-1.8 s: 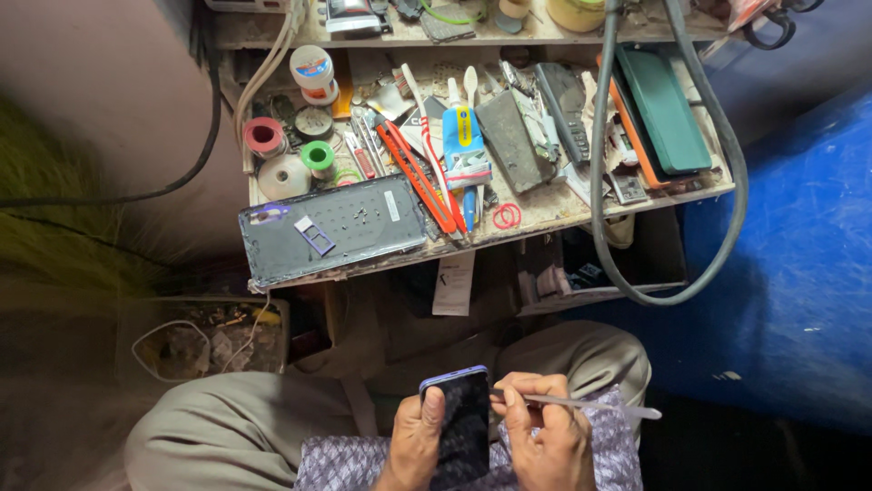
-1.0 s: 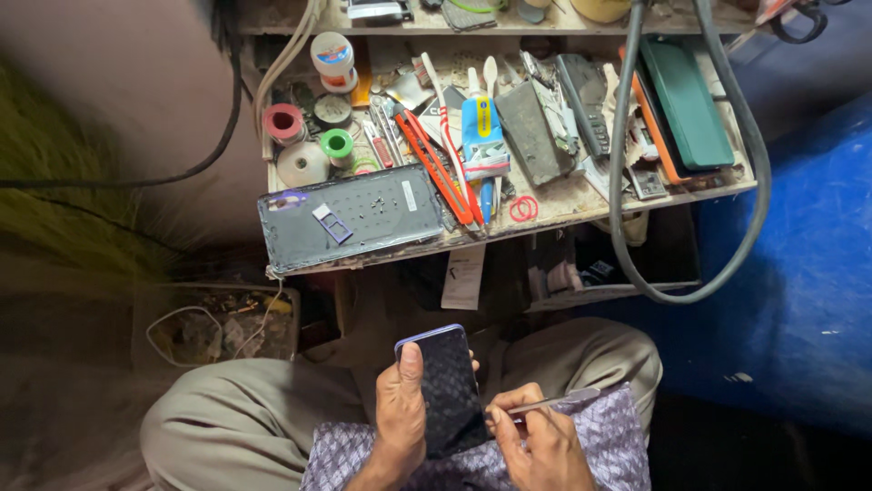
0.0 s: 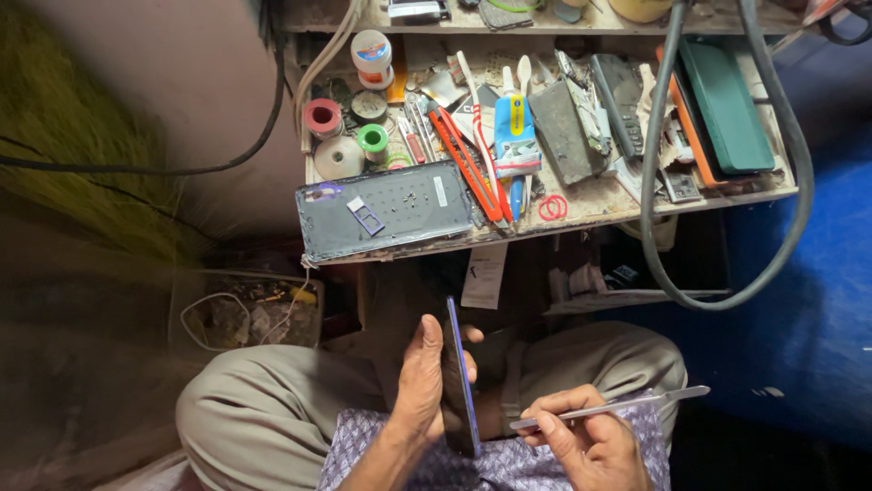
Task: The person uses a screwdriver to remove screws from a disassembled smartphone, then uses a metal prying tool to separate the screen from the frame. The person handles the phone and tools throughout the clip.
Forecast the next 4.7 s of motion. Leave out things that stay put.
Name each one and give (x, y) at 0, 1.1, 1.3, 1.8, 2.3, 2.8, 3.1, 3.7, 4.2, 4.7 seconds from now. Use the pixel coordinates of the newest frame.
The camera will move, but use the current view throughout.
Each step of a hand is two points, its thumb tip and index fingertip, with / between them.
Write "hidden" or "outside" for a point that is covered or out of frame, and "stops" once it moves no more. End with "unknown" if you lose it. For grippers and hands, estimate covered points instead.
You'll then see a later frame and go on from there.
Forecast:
purple smartphone without back cover: (459, 378) (473, 397) (473, 396) (474, 400) (475, 400) (471, 397) (470, 398) (472, 391) stops
metal prying tool: (609, 406) (494, 317) (496, 315) (491, 322) (491, 327) (486, 320) (490, 319) (488, 318) (487, 341) (486, 342)
left hand: (426, 322)/(472, 338) (467, 326)/(521, 357) (467, 329)/(520, 360) (481, 335)/(524, 375) (480, 336)/(526, 378) (470, 331)/(529, 365) (468, 328)/(535, 348) (483, 358)/(505, 358) (481, 350)/(493, 356) (483, 349)/(485, 362)
right hand: (547, 414)/(540, 412) (495, 359)/(507, 322) (494, 359)/(504, 327) (499, 370)/(511, 331) (502, 371)/(514, 336) (496, 364)/(508, 329) (500, 363)/(508, 332) (501, 356)/(515, 326) (499, 357)/(503, 319) (498, 358)/(505, 319)

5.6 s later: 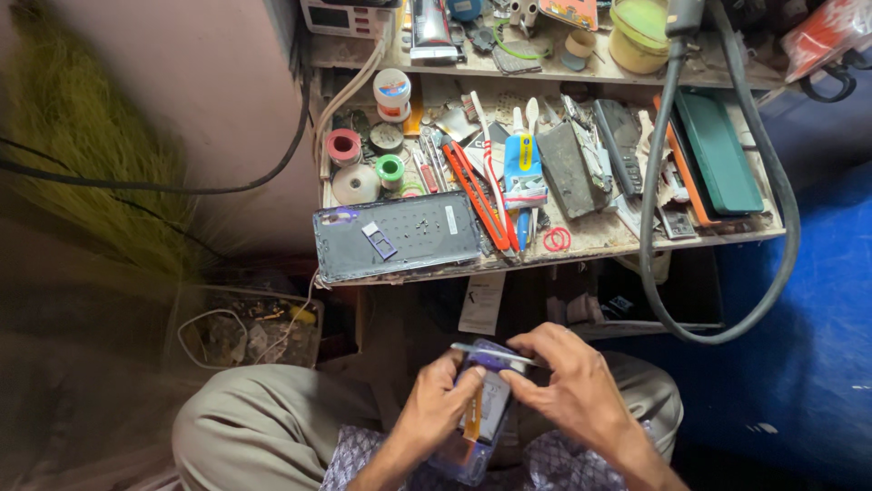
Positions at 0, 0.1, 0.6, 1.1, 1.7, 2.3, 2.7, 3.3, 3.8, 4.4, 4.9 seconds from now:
purple smartphone without back cover: (478, 412) (479, 408) (482, 400) (476, 404) (479, 407) (484, 406) (487, 405) (487, 398) (498, 418) (482, 395) (485, 398)
metal prying tool: (497, 355) (504, 358) (506, 352) (500, 360) (491, 357) (504, 346) (509, 346) (520, 323) (543, 336) (565, 411) (517, 408)
left hand: (479, 369)/(480, 374) (476, 365)/(478, 368) (474, 361)/(477, 364) (467, 360)/(467, 363) (482, 377)/(478, 382) (487, 376)/(485, 360) (486, 391)/(486, 363) (479, 380)/(487, 349) (482, 376)/(506, 366) (425, 388)/(486, 330) (461, 401)/(492, 340)
right hand: (505, 378)/(514, 343) (509, 383)/(518, 345) (514, 374)/(522, 350) (508, 380)/(516, 358) (498, 383)/(502, 356) (503, 375)/(503, 366) (505, 373)/(503, 362) (517, 345)/(513, 334) (534, 370)/(529, 346) (537, 425)/(535, 400) (487, 457)/(517, 397)

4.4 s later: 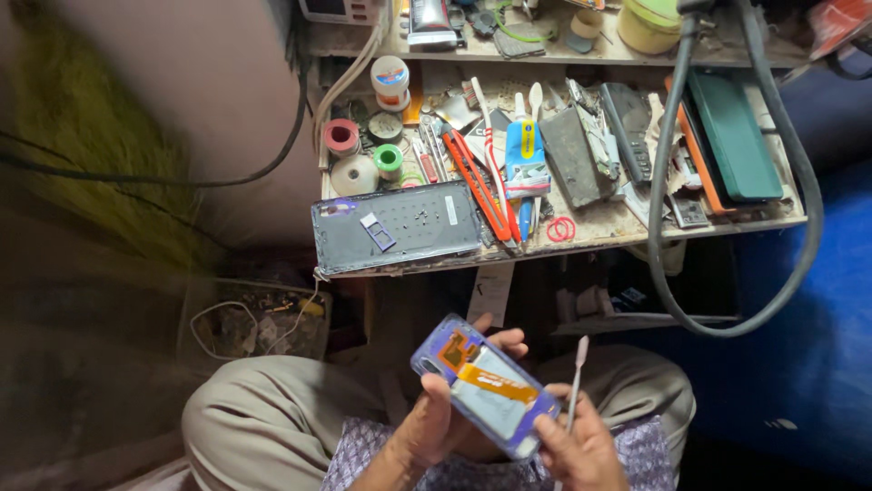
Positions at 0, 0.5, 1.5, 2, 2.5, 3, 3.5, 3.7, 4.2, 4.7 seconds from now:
purple smartphone without back cover: (486, 386) (489, 389) (477, 224) (436, 142) (430, 129) (418, 124) (428, 135) (428, 133) (424, 137) (414, 131)
metal prying tool: (572, 402) (523, 399) (519, 252) (571, 171) (581, 138) (648, 64) (642, 65) (631, 72) (617, 82) (557, 127)
left hand: (425, 380)/(490, 321) (462, 394)/(497, 332) (506, 269)/(462, 150) (484, 156)/(432, 64) (469, 138)/(454, 74) (465, 158)/(395, 45) (474, 163)/(380, 43) (475, 164)/(378, 47) (467, 169)/(356, 63) (464, 164)/(335, 59)
right hand: (542, 417)/(541, 391) (491, 448)/(522, 388) (509, 297)/(491, 279) (536, 180)/(509, 190) (571, 132)/(517, 151) (597, 69)/(571, 78) (532, 44)/(535, 55) (523, 50)/(523, 61) (499, 50)/(508, 62) (467, 60)/(492, 67)

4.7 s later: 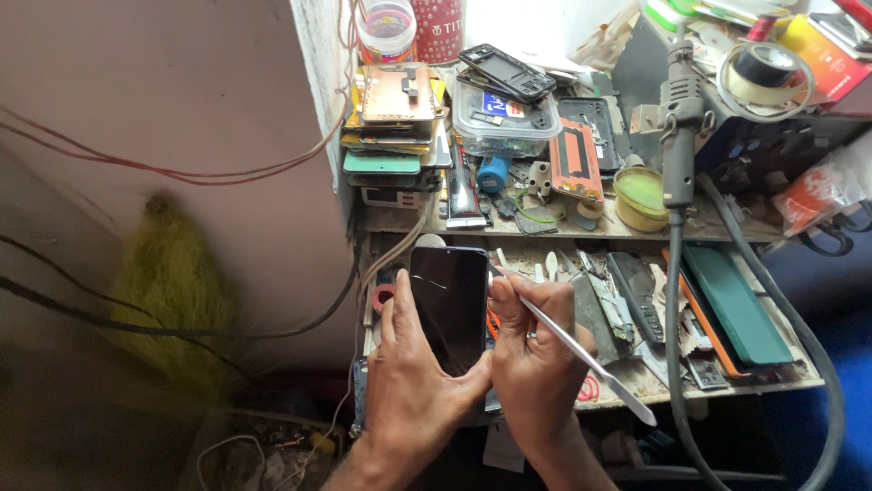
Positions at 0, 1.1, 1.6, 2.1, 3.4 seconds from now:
purple smartphone without back cover: (450, 327) (448, 321) (448, 321) (451, 320) (418, 325)
metal prying tool: (572, 344) (602, 310) (583, 330) (598, 302) (671, 272)
left hand: (492, 356)/(388, 271) (491, 352)/(385, 268) (492, 352)/(386, 267) (493, 350)/(388, 265) (381, 300)/(499, 300)
right hand: (496, 288)/(515, 290) (506, 269)/(519, 279) (496, 267)/(513, 277) (501, 257)/(520, 271) (549, 240)/(559, 248)

